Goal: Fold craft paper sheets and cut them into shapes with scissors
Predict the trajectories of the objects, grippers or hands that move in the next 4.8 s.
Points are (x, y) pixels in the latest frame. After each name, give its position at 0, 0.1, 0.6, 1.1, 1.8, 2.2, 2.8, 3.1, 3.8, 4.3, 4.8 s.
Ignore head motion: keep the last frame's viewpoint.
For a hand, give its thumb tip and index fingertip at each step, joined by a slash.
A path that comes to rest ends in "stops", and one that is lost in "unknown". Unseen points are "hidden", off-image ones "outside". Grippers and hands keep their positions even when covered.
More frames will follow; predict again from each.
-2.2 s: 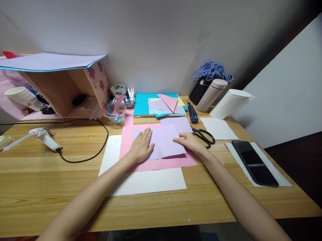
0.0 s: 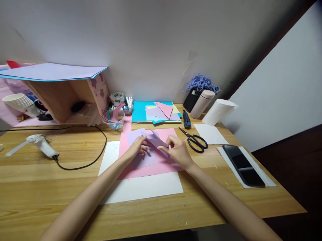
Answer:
lavender paper piece: (158, 141) (157, 141) (168, 147) (170, 145) (169, 147) (169, 143) (170, 145) (175, 146) (149, 143) (160, 140) (159, 142)
lavender paper piece: hidden hidden (147, 148) (153, 151) (151, 154) (152, 145) (153, 146) (154, 147) (144, 122) hidden hidden
left hand: (147, 136)/(149, 140) (147, 138)/(146, 139) (138, 144)/(136, 130) (155, 143)/(155, 135) (155, 143)/(155, 134) (156, 150)/(156, 139) (157, 150)/(155, 138) (153, 147)/(153, 138) (145, 142)/(145, 138) (159, 142)/(152, 139) (159, 143)/(157, 139)
right hand: (158, 147)/(170, 149) (158, 146)/(170, 148) (173, 140)/(175, 137) (173, 135)/(178, 141) (175, 139)/(179, 144) (174, 138)/(178, 143) (176, 147)/(179, 149) (182, 149)/(182, 149) (158, 145)/(159, 140) (161, 145)/(164, 131) (169, 140)/(165, 132)

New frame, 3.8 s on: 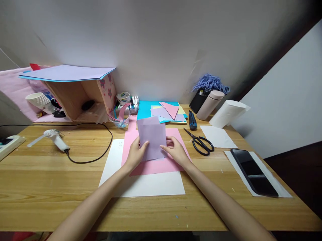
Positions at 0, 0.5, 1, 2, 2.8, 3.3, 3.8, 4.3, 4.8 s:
lavender paper piece: (153, 142) (163, 140) (163, 142) (162, 149) (165, 148) (164, 148) (167, 146) (163, 151) (160, 154)
lavender paper piece: (148, 121) hidden hidden hidden hidden hidden (137, 147) (134, 141) (134, 141)
left hand: (149, 141)/(149, 137) (162, 142)/(156, 138) (162, 143)/(160, 139) (152, 136)/(151, 141) (153, 143)/(151, 136) (154, 140)/(154, 144) (133, 136)/(131, 137) (153, 153)/(156, 142) (153, 154)/(154, 138)
right hand: (162, 145)/(163, 140) (164, 145)/(168, 132) (173, 140)/(169, 132) (168, 142)/(167, 144) (169, 139)/(171, 140) (171, 137)/(175, 140) (173, 137)/(173, 138) (169, 144)/(162, 135) (167, 154)/(155, 147)

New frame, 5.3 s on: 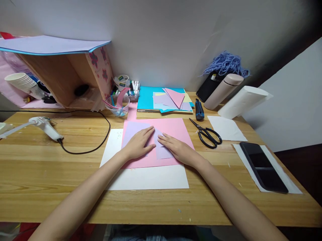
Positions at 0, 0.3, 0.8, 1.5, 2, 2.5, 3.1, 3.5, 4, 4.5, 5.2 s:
lavender paper piece: (163, 147) (163, 147) (163, 148) (162, 148) (162, 148) (166, 147) (166, 148) (165, 148) (168, 147) (168, 147) (170, 140)
left hand: (155, 146)/(157, 129) (155, 145)/(157, 130) (155, 145)/(158, 131) (156, 145)/(158, 133) (155, 145)/(158, 133) (155, 145)/(158, 133) (155, 144)/(157, 134) (155, 145)/(158, 133) (155, 145)/(158, 133) (154, 140)/(154, 126) (147, 133)/(146, 130)
right hand: (170, 146)/(157, 140) (170, 146)/(157, 140) (169, 146)/(157, 140) (167, 149)/(158, 141) (167, 148)/(159, 141) (180, 155)/(172, 144) (158, 136)/(154, 132) (167, 140)/(161, 139) (188, 153)/(182, 151) (171, 141)/(173, 141) (178, 136)/(177, 136)

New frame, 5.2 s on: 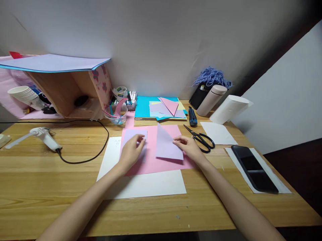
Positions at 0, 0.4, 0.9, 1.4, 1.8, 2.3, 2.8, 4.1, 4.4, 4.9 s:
lavender paper piece: (167, 146) (173, 141) (172, 141) (172, 136) stops
lavender paper piece: (134, 141) (136, 145) (134, 144) (129, 137) (128, 133) (161, 150) (166, 151) (162, 157) stops
left hand: (144, 140)/(143, 138) (131, 136)/(125, 131) (127, 134)/(124, 129) (117, 128)/(118, 128) (116, 126)/(119, 127) (151, 144)/(150, 136) (153, 150)/(157, 148) (150, 149)/(153, 150) (150, 149)/(152, 150) (155, 154)/(158, 142)
right hand: (173, 142)/(173, 142) (180, 137)/(179, 132) (179, 138)/(177, 134) (178, 139)/(175, 136) (176, 139)/(173, 136) (170, 142)/(168, 142) (171, 139)/(167, 139) (164, 156)/(156, 152) stops

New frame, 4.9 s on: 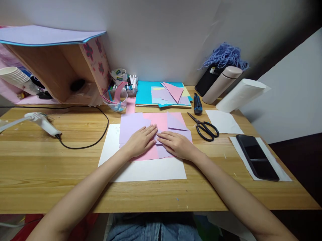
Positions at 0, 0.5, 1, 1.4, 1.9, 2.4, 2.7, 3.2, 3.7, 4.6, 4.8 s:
right hand: (164, 144)/(157, 140) (165, 145)/(157, 140) (165, 145)/(157, 141) (165, 145)/(157, 140) (165, 145)/(157, 141) (166, 144)/(157, 141) (166, 145)/(157, 141) (168, 137)/(160, 131) (163, 143)/(160, 136) (176, 136)/(178, 138) (171, 139)/(173, 136)

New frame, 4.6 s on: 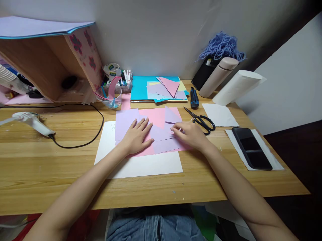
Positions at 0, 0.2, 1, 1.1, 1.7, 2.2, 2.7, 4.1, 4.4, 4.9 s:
lavender paper piece: (164, 140) (164, 140) (165, 142) (165, 144) (163, 150) (177, 121) stops
lavender paper piece: (125, 122) (125, 122) (125, 122) (125, 122) (125, 122) (130, 123) (125, 124) (157, 137) (155, 138) (154, 139)
left hand: (153, 140)/(154, 124) (153, 140)/(154, 124) (154, 135)/(157, 125) (155, 134)/(158, 130) (156, 137)/(156, 138) (126, 117)/(123, 116) (123, 120)/(113, 115) (149, 136)/(152, 128) (147, 135)/(149, 126) (147, 136)/(149, 127)
right hand: (172, 131)/(174, 133) (167, 135)/(169, 131) (166, 133)/(168, 134) (166, 134)/(167, 134) (164, 138)/(163, 139) (185, 117)/(186, 117) (182, 119)/(182, 116) (162, 135)/(154, 129) (161, 137)/(152, 132) (160, 139)/(151, 133)

